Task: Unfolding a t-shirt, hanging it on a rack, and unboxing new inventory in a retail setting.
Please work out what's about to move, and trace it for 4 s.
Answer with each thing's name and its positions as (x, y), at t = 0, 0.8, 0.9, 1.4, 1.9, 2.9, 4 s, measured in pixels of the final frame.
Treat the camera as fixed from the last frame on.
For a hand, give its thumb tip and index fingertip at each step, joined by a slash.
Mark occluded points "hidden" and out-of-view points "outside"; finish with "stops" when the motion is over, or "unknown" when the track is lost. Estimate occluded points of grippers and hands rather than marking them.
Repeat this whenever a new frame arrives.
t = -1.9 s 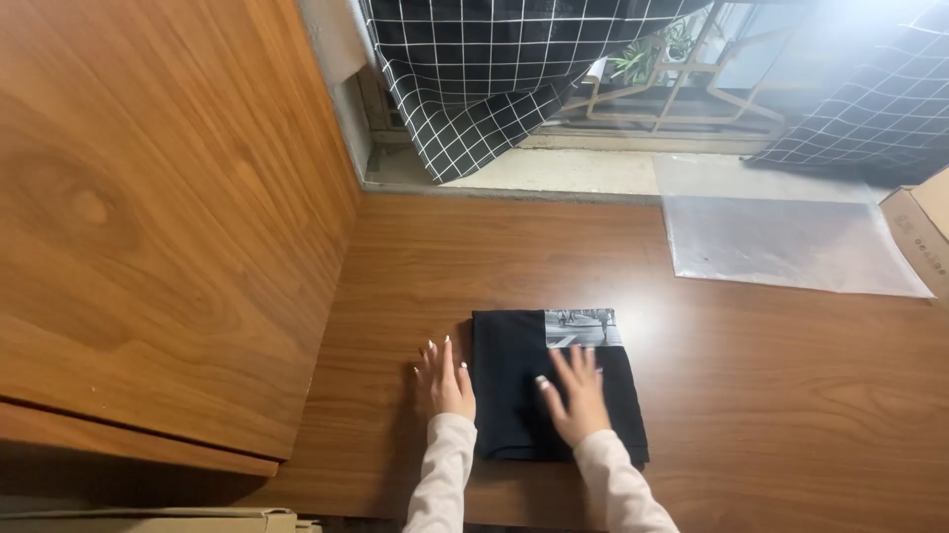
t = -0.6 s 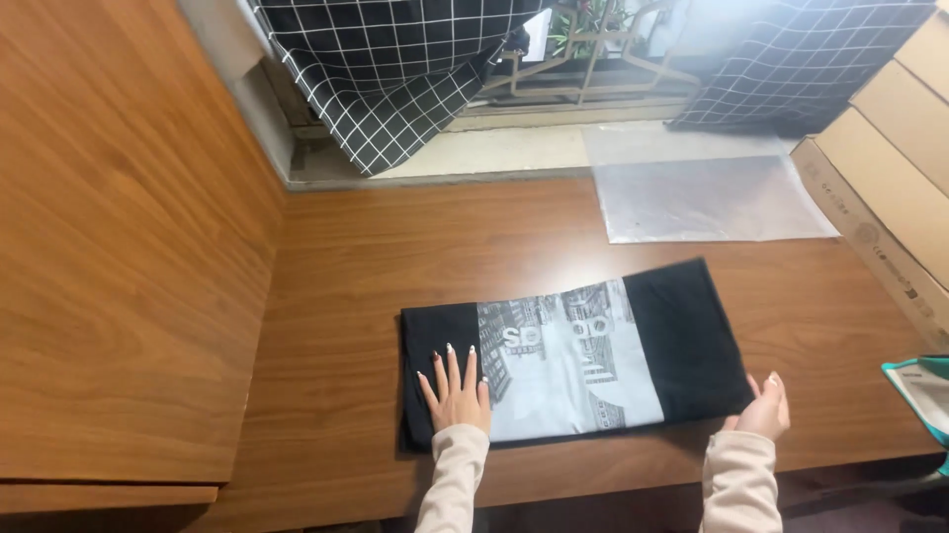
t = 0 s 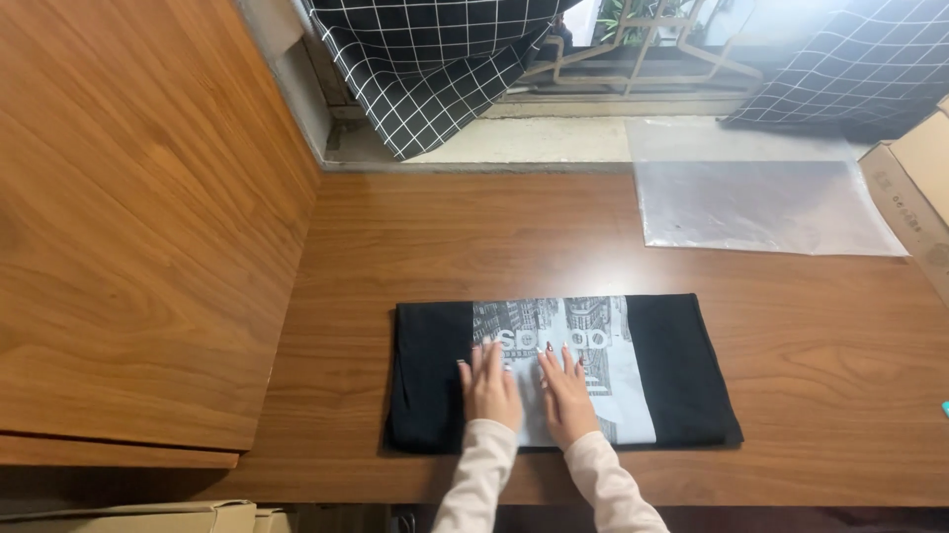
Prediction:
left hand: (505, 375)/(500, 343) (503, 391)/(485, 359) (475, 390)/(455, 357) (472, 361)/(460, 326) (538, 331)/(533, 300) (357, 369)/(358, 364) (403, 405)/(398, 424)
right hand: (552, 392)/(540, 356) (615, 374)/(626, 343) (641, 371)/(655, 343) (639, 347)/(647, 314) (561, 322)/(561, 289) (725, 342)/(725, 342) (708, 389)/(695, 395)

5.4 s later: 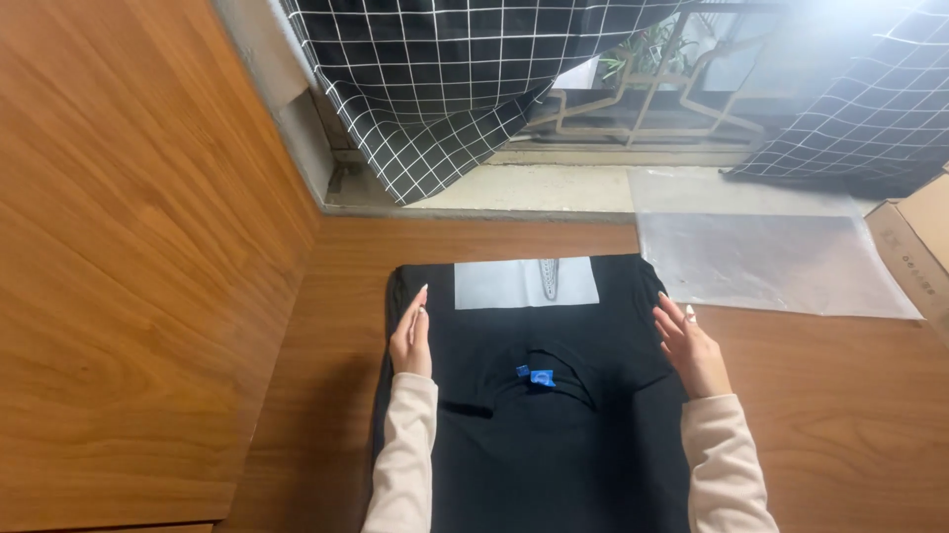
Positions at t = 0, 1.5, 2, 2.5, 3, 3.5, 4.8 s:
black printed t-shirt: (537, 403) (548, 407) (548, 407) (548, 407) (547, 412) (557, 472) (554, 516)
left hand: (426, 309)/(424, 287) (419, 494)/(381, 468) (539, 470)/(544, 435) (454, 431)/(423, 401) (439, 429)/(407, 402) (437, 492)/(402, 459) outside/(387, 531)
right hand: (696, 309)/(669, 294) (688, 473)/(718, 448) (564, 467)/(554, 443) (654, 414)/(658, 388) (669, 416)/(679, 390) (689, 487)/(702, 457) outside

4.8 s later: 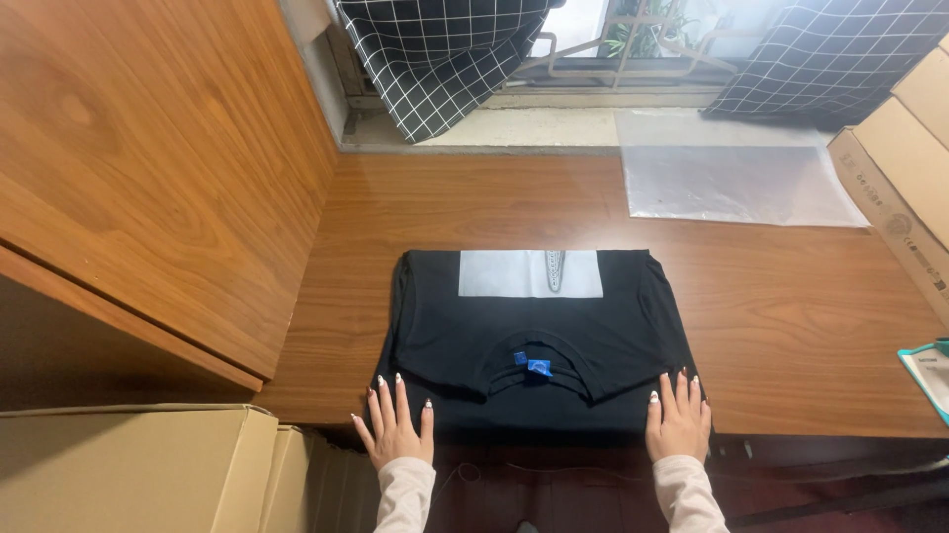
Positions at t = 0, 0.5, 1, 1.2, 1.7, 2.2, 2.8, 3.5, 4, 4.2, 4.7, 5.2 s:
black printed t-shirt: (535, 370) (535, 371) (535, 371) (534, 369) (524, 366) (527, 358) (525, 270) (527, 297) stops
left hand: (429, 410)/(397, 381) (429, 411)/(398, 381) (421, 401)/(400, 380) (401, 379)/(395, 375) (402, 348)/(390, 348) (414, 328)/(429, 303) (412, 179)/(389, 155) (435, 256)/(425, 233) (522, 370)/(516, 333) (525, 377)/(520, 343) (502, 379)/(498, 344) (398, 379)/(382, 353)
right hand: (653, 401)/(666, 376) (654, 403)/(667, 377) (654, 398)/(670, 376) (685, 380)/(689, 376) (661, 351)/(673, 347) (629, 307)/(628, 305) (663, 169)/(648, 161) (652, 243)/(634, 239) (531, 373)/(518, 344) (526, 386)/(520, 348) (563, 371)/(558, 340) (657, 364)/(675, 338)

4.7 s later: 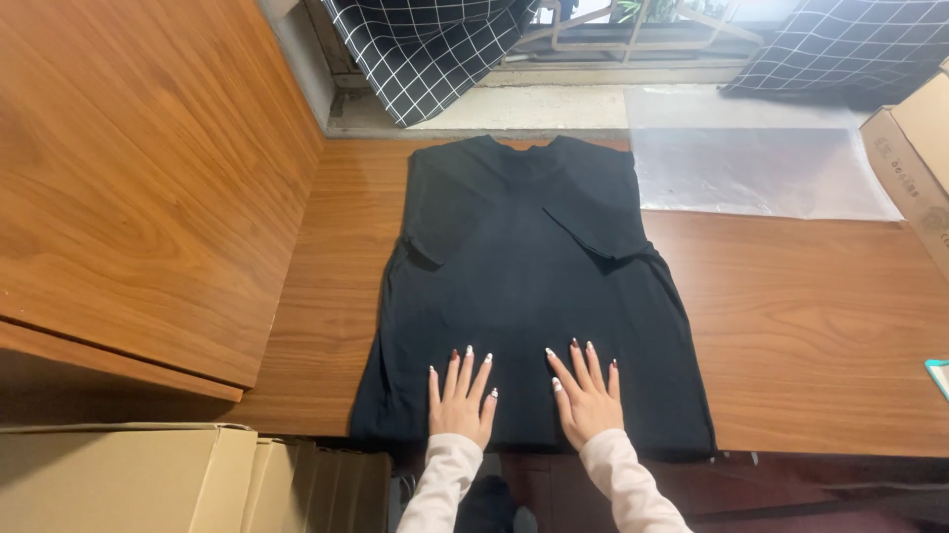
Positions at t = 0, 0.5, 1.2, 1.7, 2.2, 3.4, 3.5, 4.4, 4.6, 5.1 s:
black printed t-shirt: (528, 299) (528, 299) (528, 299) (528, 299) (528, 299) (530, 333) (530, 339) (529, 365) (529, 363) (527, 352)
left hand: (492, 395)/(488, 358) (384, 390)/(366, 363) (503, 347)/(499, 313) (412, 325)/(386, 301) (499, 302)/(496, 270) (428, 346)/(407, 316) (427, 358)/(405, 327) (425, 422)/(402, 388) (425, 418)/(406, 395) (411, 394)/(417, 337)
right hand: (558, 388)/(554, 354) (660, 378)/(681, 350) (532, 348)/(528, 315) (646, 322)/(663, 303) (517, 304)/(509, 279) (631, 347)/(640, 319) (634, 357)/(643, 329) (646, 421)/(660, 391) (653, 418)/(663, 400) (608, 368)/(607, 351)

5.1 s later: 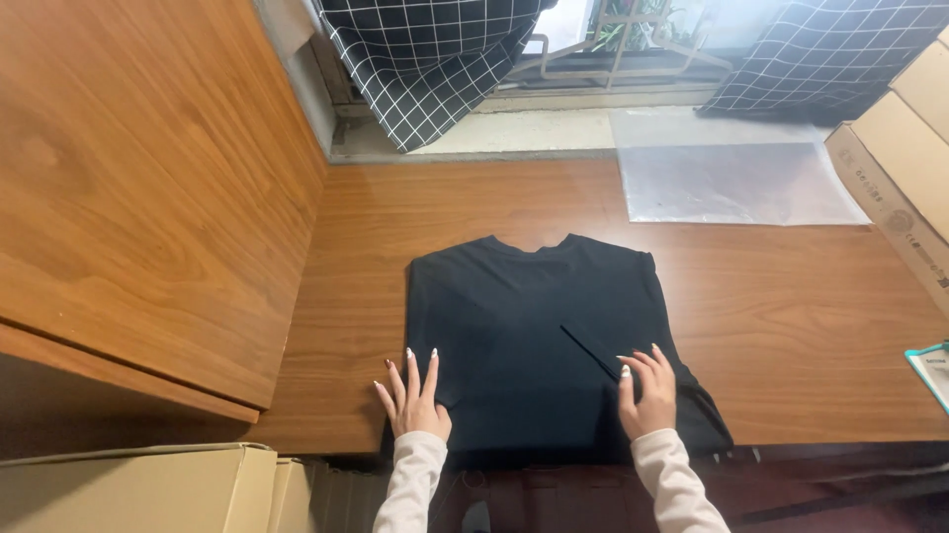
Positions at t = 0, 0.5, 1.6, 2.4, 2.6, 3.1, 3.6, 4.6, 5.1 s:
black printed t-shirt: (540, 370) (540, 370) (525, 354) (517, 351) (517, 351) (524, 359) (543, 353) stops
left hand: (430, 413)/(436, 355) (473, 376)/(474, 346) (388, 329)/(389, 305) (374, 326)/(355, 300) (420, 324)/(410, 298) (427, 320)/(418, 291) (421, 321)/(411, 294) (409, 320)/(397, 296) (476, 382)/(471, 344)
right hand: (625, 377)/(623, 362) (584, 361)/(594, 332) (582, 367)/(590, 336) (581, 353)/(589, 334) (583, 352)/(584, 337) (651, 347)/(651, 345) (793, 320)/(782, 309) (711, 323)/(724, 300) (660, 355)/(657, 324)

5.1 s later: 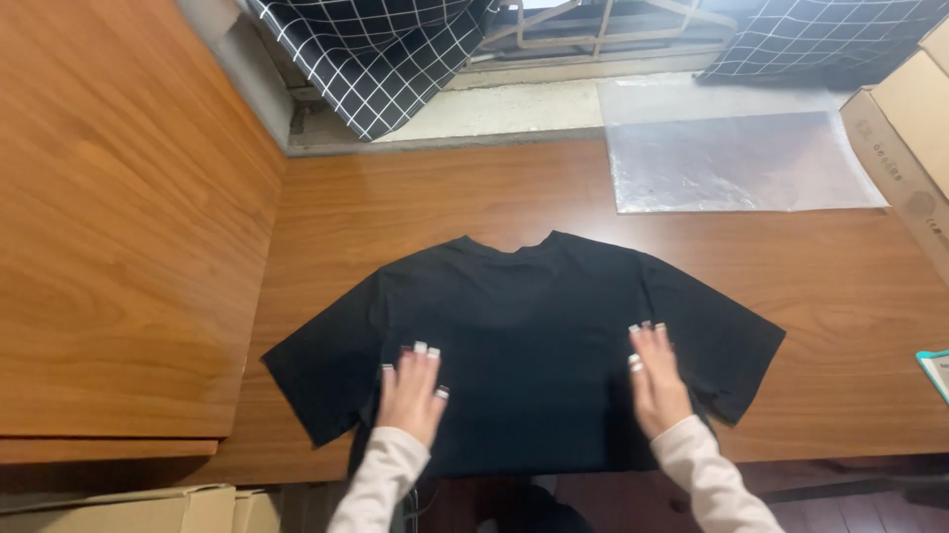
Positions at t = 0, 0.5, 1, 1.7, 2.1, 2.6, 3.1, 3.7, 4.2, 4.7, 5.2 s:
black printed t-shirt: (519, 363) (519, 363) (519, 363) (519, 363) (519, 363) (519, 363) (514, 333) (505, 347) (536, 413) outside outside
left hand: (440, 396)/(433, 355) (471, 448)/(470, 408) (498, 442)/(505, 405) (424, 356)/(400, 325) (486, 333)/(483, 298) (453, 275)/(440, 241) (441, 253)/(420, 231) (420, 246)/(405, 248) (449, 342)/(435, 346) (595, 484)/(562, 472) outside
right hand: (636, 367)/(634, 334) (559, 439)/(553, 400) (575, 403)/(566, 370) (618, 338)/(630, 308) (507, 330)/(498, 300) (540, 264)/(550, 228) (559, 252)/(567, 245) (602, 255)/(599, 247) (720, 408)/(723, 399) outside unknown

